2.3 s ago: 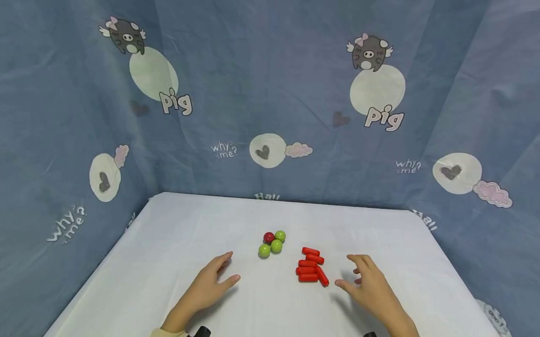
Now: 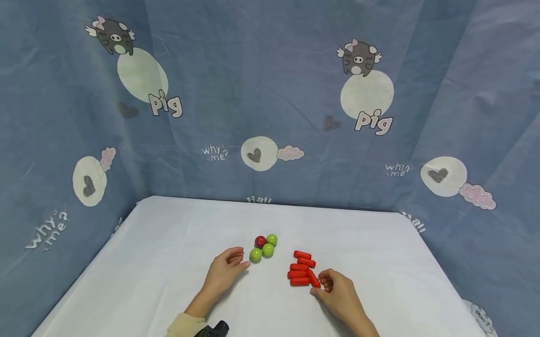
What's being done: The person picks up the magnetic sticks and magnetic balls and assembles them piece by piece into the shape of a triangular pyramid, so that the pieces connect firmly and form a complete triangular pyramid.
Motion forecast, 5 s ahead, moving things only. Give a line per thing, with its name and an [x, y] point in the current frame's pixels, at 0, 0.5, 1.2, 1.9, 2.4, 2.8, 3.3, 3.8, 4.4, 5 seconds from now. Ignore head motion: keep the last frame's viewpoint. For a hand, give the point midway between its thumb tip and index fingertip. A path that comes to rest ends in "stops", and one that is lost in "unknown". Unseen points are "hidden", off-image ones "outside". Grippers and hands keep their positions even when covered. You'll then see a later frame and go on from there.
green magnetic ball: [256, 255] [256, 255] [255, 254] [257, 253] [256, 253] [255, 254] [255, 264] [256, 274] [262, 283] [262, 283]
red magnetic stick: [314, 279] [316, 278] [316, 273] [317, 271] [316, 272] [313, 272] [303, 277] [297, 280] [291, 285] [288, 289]
left hand: [239, 255] [245, 251] [248, 250] [250, 251] [250, 251] [249, 251] [250, 261] [251, 272] [257, 281] [257, 281]
right hand: [306, 284] [307, 280] [310, 274] [311, 272] [309, 272] [306, 273] [297, 277] [291, 281] [285, 286] [283, 289]

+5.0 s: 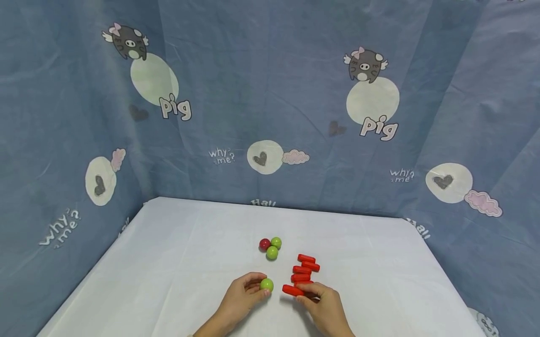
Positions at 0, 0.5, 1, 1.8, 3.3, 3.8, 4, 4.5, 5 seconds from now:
green magnetic ball: [267, 286] [267, 286] [268, 286] [270, 289] [272, 290] [274, 292] [274, 292] [288, 298] [292, 301]
red magnetic stick: [293, 291] [292, 293] [291, 293] [290, 295] [288, 300] [285, 307] [284, 311] [296, 321] [301, 324]
left hand: [262, 283] [262, 283] [263, 284] [266, 287] [267, 287] [267, 289] [268, 290] [275, 296] [278, 299]
right hand: [287, 291] [285, 292] [285, 294] [284, 295] [282, 304] [279, 311] [279, 310] [280, 298] [281, 298]

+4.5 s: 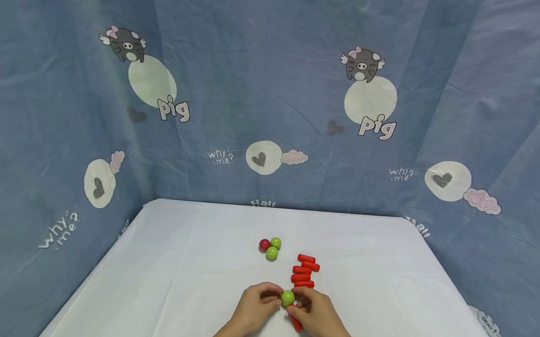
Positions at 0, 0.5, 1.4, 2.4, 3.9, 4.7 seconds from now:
green magnetic ball: [288, 298] [292, 301] [304, 301] [309, 300] [313, 297] [314, 296]
red magnetic stick: [296, 321] [301, 324] [310, 325] [314, 325] [318, 321] [318, 320]
left hand: [275, 297] [277, 299] [285, 288] [291, 284] stops
right hand: [279, 298] [280, 298] [292, 298] [298, 296] [302, 291] [303, 290]

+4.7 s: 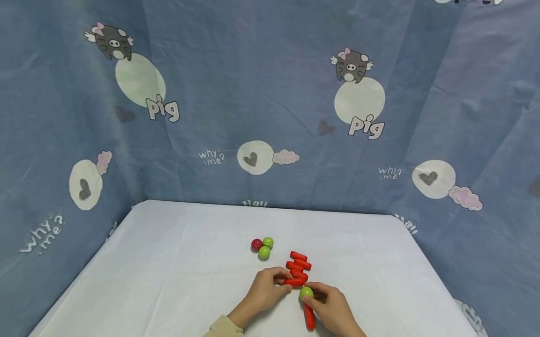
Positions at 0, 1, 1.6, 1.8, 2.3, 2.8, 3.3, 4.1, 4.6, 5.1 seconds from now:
red magnetic stick: [310, 317] [307, 315] [306, 313] [305, 313] [304, 313] [302, 313] [301, 313] [299, 313] [298, 312] [295, 314]
red magnetic stick: [294, 282] [286, 287] [284, 290] stops
left hand: [284, 282] [275, 289] stops

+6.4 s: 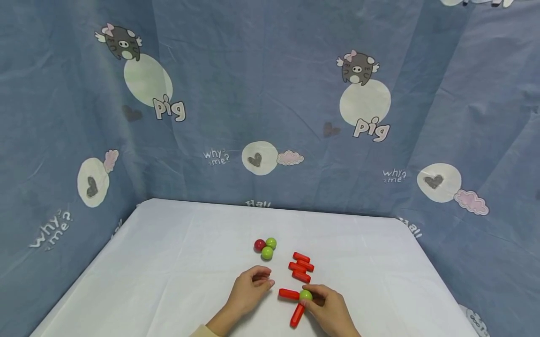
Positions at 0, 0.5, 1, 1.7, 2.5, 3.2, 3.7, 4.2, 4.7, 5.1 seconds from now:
left hand: [265, 276] [254, 264] [254, 257] [255, 252] [259, 249] stops

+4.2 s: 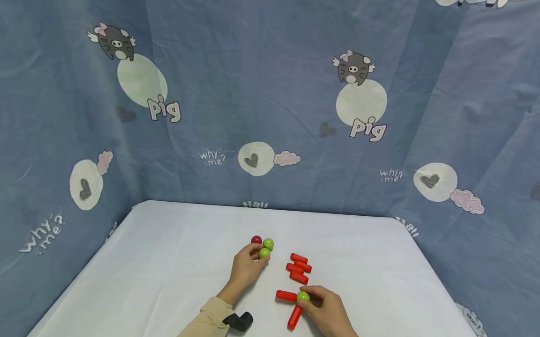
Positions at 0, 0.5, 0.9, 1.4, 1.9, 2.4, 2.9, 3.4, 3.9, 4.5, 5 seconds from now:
green magnetic ball: [264, 254] [264, 254] [263, 256] [262, 265] [262, 268] [261, 276] [262, 283] [261, 281] [265, 285] [266, 286] [268, 288]
left hand: [258, 251] [257, 252] [257, 254] [257, 262] [257, 265] [256, 273] [257, 281] [256, 280] [260, 283] [261, 284] [263, 286]

